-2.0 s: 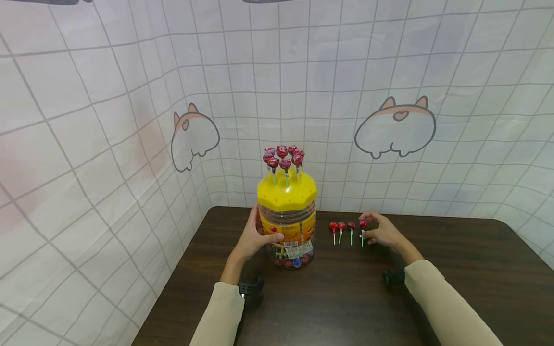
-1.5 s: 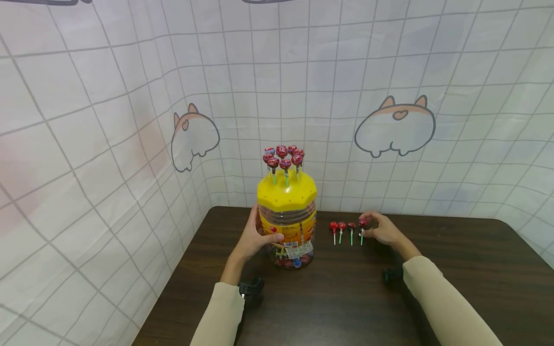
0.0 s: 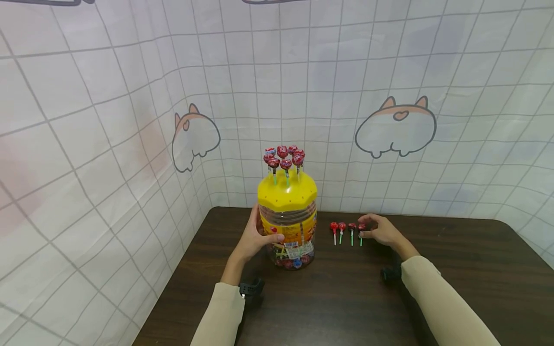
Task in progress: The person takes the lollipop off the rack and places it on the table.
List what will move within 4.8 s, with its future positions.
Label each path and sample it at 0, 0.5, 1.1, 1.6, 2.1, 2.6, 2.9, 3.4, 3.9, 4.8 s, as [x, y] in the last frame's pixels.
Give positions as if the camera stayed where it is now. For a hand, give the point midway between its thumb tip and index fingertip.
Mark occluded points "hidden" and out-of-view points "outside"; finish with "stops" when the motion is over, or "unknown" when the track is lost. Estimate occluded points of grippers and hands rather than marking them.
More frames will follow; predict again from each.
red lollipop with yellow stick: [299, 163] [299, 163] [299, 163] [298, 163] [298, 164] [307, 156] [314, 159] [328, 167] [345, 181] [371, 216]
right hand: [355, 225] [351, 200] [315, 171] [297, 165] [296, 164] [303, 157] [311, 161] [324, 168] [341, 181] [365, 213]

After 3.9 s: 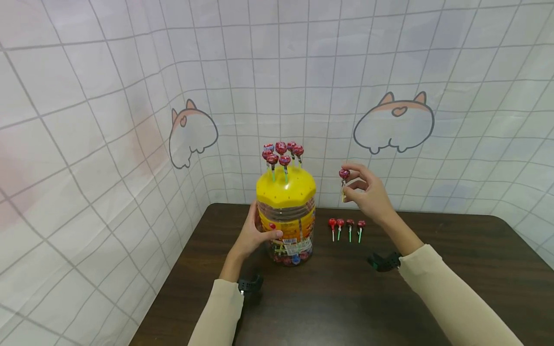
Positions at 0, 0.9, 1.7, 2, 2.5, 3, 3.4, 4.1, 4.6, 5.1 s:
red lollipop with yellow stick: [344, 178] [369, 212] [369, 226] stops
right hand: [339, 178] [363, 210] [362, 222] [362, 223] [363, 223] [362, 224] [361, 224] [352, 191] [315, 164] [300, 156]

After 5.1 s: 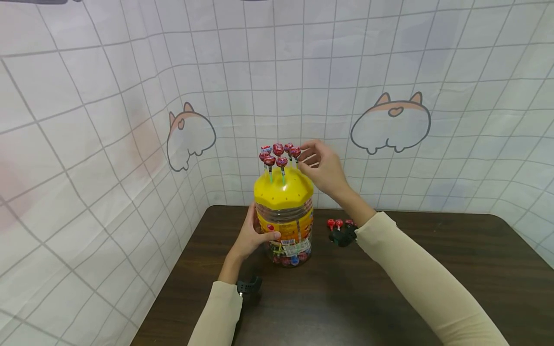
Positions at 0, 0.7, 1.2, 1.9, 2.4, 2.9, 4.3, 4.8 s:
red lollipop with yellow stick: [296, 155] [296, 154] [306, 146] [328, 158] [344, 172] [358, 187] [378, 213] [377, 223]
right hand: [297, 157] [296, 153] [303, 147] [323, 158] [338, 171] [352, 185] [371, 211] [370, 220]

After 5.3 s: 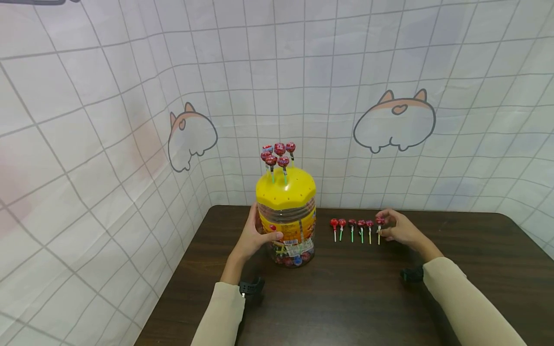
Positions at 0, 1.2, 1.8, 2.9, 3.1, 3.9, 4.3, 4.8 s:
pink-red lollipop with green stick: [284, 165] [284, 165] [284, 165] [284, 165] [284, 165] [284, 165] [289, 156] [312, 169]
right hand: [371, 222] [371, 225] [370, 224] [317, 178] [300, 169] [284, 166] [287, 158] [309, 169]

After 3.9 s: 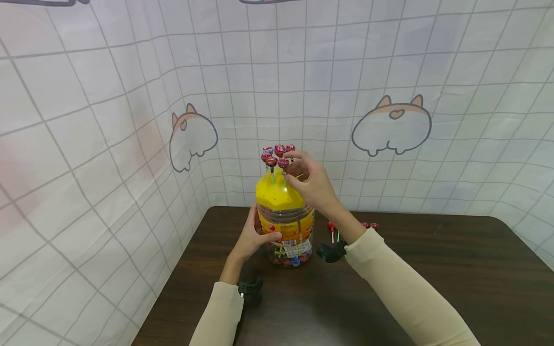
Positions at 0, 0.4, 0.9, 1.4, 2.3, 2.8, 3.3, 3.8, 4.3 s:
pink-red lollipop with green stick: [284, 166] [289, 158] [311, 170] [330, 198] [341, 208] [340, 215] [336, 227] [335, 240] [334, 243]
right hand: [284, 167] [287, 159] [309, 170] [327, 197] [338, 205] [338, 212] [333, 224] [330, 236] [331, 239]

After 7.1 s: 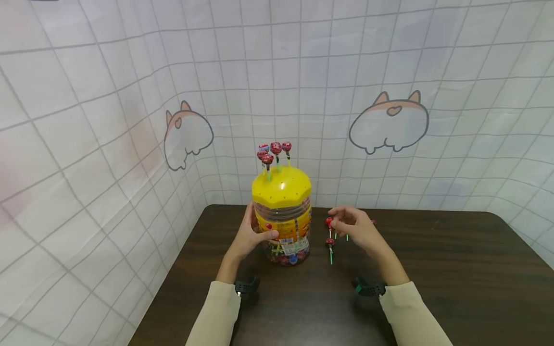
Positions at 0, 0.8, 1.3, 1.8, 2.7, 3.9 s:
dark red lollipop with green stick: [267, 163] [267, 163] [267, 163] [270, 155] [310, 188] [340, 225]
right hand: [326, 217] [280, 170] [270, 163] [270, 154] [308, 187] [336, 222]

